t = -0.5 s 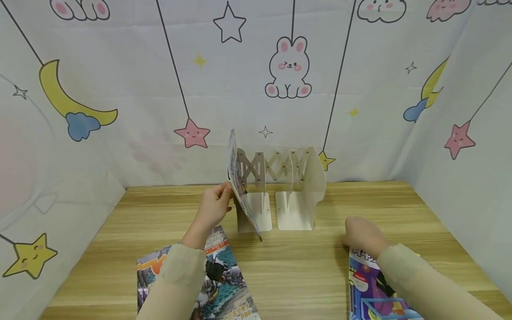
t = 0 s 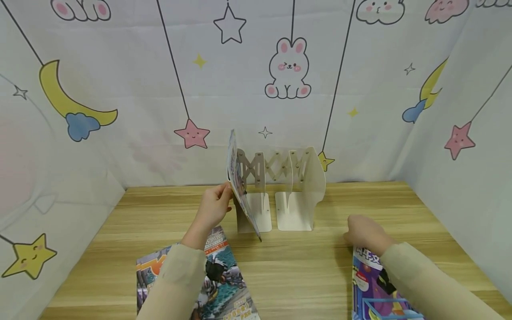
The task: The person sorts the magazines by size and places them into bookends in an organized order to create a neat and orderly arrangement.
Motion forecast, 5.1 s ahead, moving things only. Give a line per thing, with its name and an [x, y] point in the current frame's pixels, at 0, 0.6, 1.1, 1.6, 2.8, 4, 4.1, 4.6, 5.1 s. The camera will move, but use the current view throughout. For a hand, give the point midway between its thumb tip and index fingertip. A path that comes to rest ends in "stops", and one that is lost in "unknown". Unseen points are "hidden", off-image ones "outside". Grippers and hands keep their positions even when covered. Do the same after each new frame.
right hand: [344, 234] [346, 231] [349, 229] [343, 229] [344, 223] [343, 219] [342, 219] [340, 219] [338, 219]

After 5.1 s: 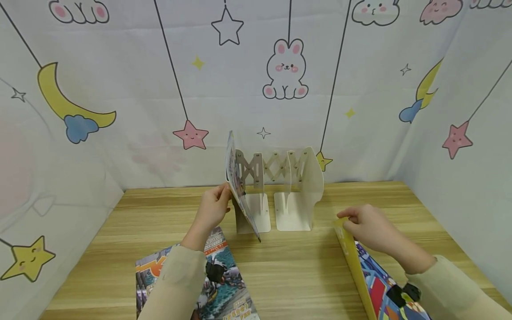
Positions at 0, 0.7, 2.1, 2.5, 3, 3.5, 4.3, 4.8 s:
magazine with yellow and colorful purple covers: [374, 280] [369, 280] [358, 278] [356, 277] [352, 277] [348, 275] [336, 269] [330, 266]
right hand: [335, 218] [332, 220] [324, 221] [322, 221] [319, 220] [316, 220] [314, 219] [312, 218]

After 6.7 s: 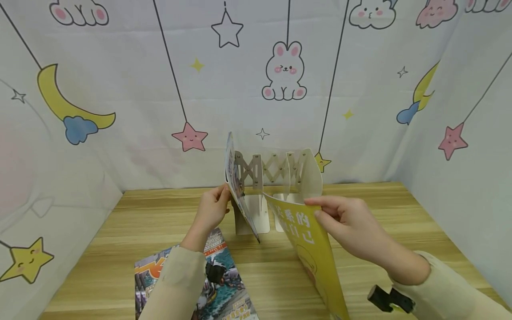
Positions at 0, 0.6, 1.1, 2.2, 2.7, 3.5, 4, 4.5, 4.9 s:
magazine with yellow and colorful purple covers: [310, 254] [307, 252] [301, 250] [291, 247] [284, 242] [275, 232] [273, 226] [268, 219] [265, 213]
right hand: [304, 207] [303, 204] [298, 202] [290, 197] [285, 195] [279, 185] [275, 181] [272, 174] [268, 174]

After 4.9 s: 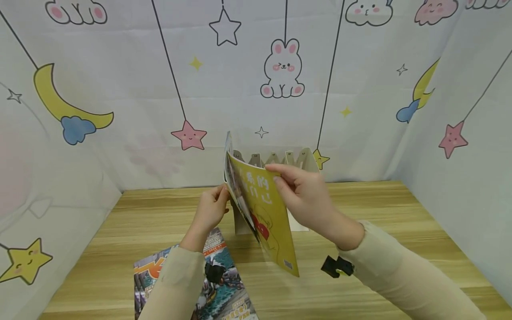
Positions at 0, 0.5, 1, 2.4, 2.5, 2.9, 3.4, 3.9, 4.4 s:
magazine with yellow and colorful purple covers: [263, 212] [264, 218] [261, 222] [258, 204] [257, 203] [256, 200] [254, 199] [254, 196] [251, 192]
right hand: [266, 173] [262, 183] [268, 189] [266, 178] [266, 177] [265, 175] [262, 175] [260, 173] [259, 169]

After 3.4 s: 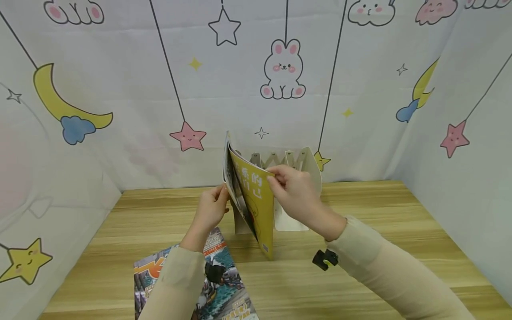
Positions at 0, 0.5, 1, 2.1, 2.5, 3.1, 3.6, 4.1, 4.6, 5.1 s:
magazine with yellow and colorful purple covers: [254, 199] [254, 196] [251, 193] [246, 193] [245, 196] [243, 202] [241, 204] [239, 201] [238, 201] [237, 197]
right hand: [262, 175] [260, 173] [259, 170] [246, 172] [241, 174] [230, 181] [224, 187] [225, 183] [224, 185] [228, 186]

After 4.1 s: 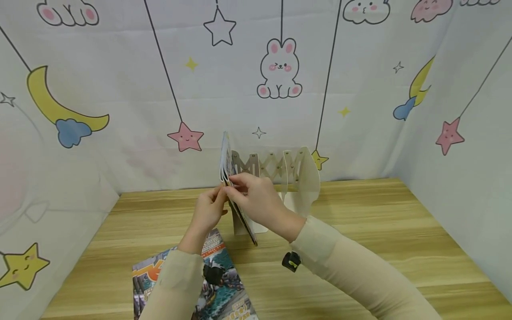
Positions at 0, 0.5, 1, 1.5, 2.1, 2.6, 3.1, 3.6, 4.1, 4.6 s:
left hand: [225, 185] [224, 186] [222, 187] [221, 188] [222, 193] [216, 200] [211, 207] [207, 214] [202, 221] [192, 230]
right hand: [223, 183] [222, 186] [225, 187] [238, 187] [257, 184] [272, 181] [285, 176] [294, 170] [297, 171] [301, 171]

